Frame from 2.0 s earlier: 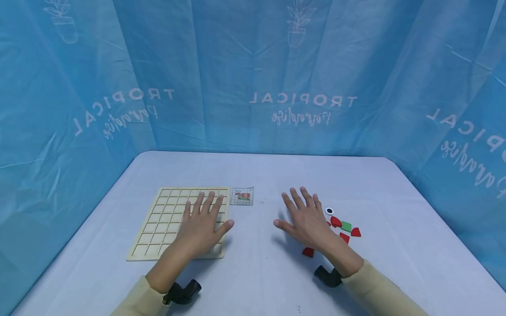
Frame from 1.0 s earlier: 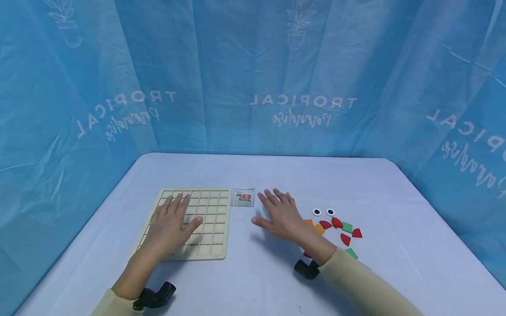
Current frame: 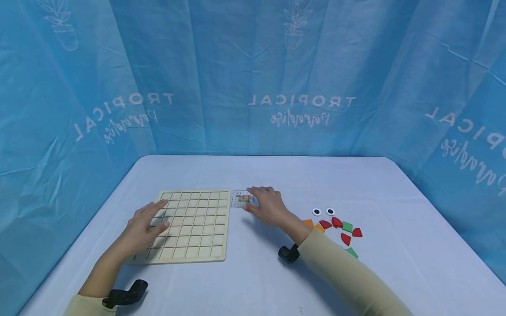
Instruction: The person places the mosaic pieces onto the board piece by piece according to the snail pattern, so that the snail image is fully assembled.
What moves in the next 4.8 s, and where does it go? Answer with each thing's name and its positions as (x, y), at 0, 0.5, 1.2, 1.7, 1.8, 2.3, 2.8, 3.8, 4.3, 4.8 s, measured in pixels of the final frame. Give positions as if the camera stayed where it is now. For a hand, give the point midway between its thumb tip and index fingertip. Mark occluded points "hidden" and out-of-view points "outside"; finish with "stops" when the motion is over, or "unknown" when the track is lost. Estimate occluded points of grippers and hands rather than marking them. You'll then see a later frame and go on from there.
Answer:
wooden grid board: (185, 225) (185, 225) (185, 225) (186, 225) (186, 225) (189, 226) (202, 228) (246, 228) (257, 226) (261, 225)
snail pattern card: (244, 198) (244, 198) (244, 198) (244, 199) (244, 199) (253, 202) (265, 206) (299, 203) (312, 202) (312, 203)
left hand: (165, 211) (155, 216) (146, 218) (144, 222) (144, 223) (148, 225) (160, 227) (202, 226) (214, 223) (217, 223)
right hand: (240, 196) (239, 196) (238, 195) (240, 198) (241, 199) (252, 203) (263, 208) (298, 204) (309, 204) (310, 204)

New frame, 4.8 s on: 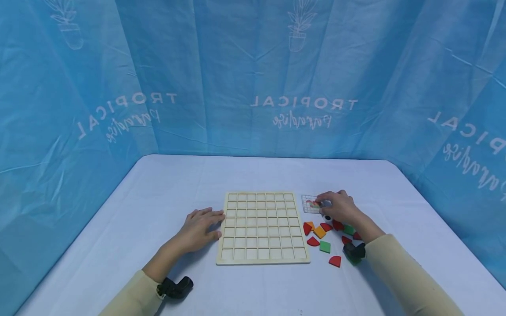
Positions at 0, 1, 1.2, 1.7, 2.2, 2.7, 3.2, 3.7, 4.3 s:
red quarter-circle tile: (338, 226) (338, 226) (338, 226) (338, 226) (338, 223) (338, 224) (336, 221) (308, 209) (285, 206)
right hand: (311, 206) (328, 209) (331, 215) (329, 221) (330, 224) (329, 223) (326, 221) (301, 211) (277, 207)

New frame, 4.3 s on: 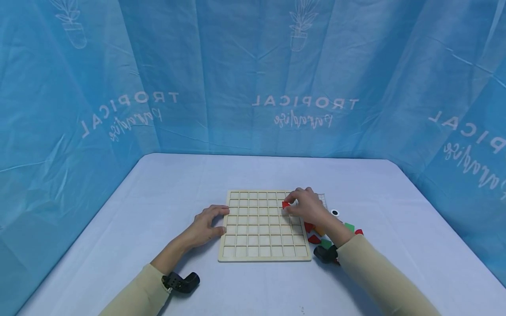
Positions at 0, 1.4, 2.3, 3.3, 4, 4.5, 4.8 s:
right hand: (278, 206) (276, 209) (310, 211) (346, 237) (349, 237) (353, 238) (359, 240)

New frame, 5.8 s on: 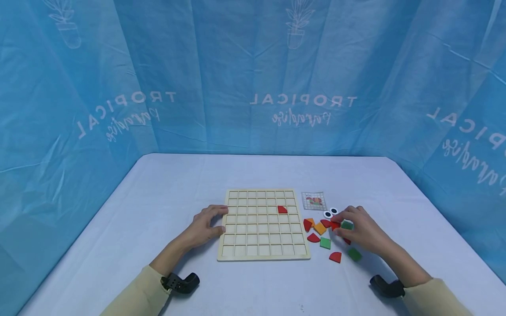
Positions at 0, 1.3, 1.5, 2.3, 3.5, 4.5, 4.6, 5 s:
red quarter-circle tile: (335, 225) (282, 216) stops
orange square tile: (320, 228) (320, 228) (320, 228) (320, 228) (325, 231) (297, 211) (290, 210) (276, 206)
right hand: (326, 226) (274, 217) (274, 217) (300, 211) (320, 232) (293, 214) (287, 211) (272, 207)

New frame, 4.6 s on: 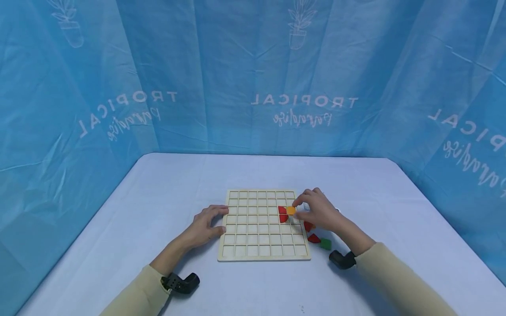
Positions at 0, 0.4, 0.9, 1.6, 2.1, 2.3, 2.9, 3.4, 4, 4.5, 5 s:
orange square tile: (291, 211) (277, 207) (274, 209) stops
orange square tile: (312, 223) (312, 223) (312, 223) (312, 223) (312, 223) (312, 223) (312, 223) (321, 219) (295, 215) (274, 214) (273, 216)
right hand: (288, 212) (273, 207) (270, 209) (279, 204) (303, 217) (305, 222) (304, 225) (315, 220) (289, 216) (270, 214) (268, 217)

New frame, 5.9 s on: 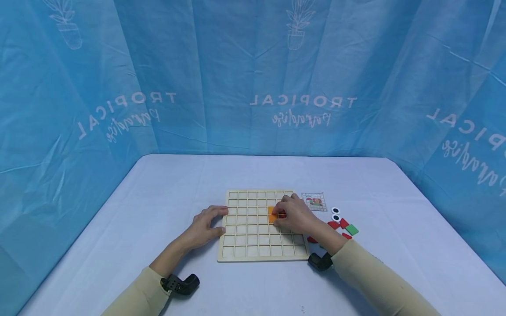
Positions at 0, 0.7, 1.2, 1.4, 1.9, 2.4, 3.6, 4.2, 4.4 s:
red quarter-circle tile: (344, 224) hidden hidden hidden (344, 223) (347, 228) (284, 209) (262, 205) (262, 207)
right hand: (267, 219) (292, 211) (327, 217) (333, 220) (335, 223) (339, 228) (280, 211) (259, 205) (258, 207)

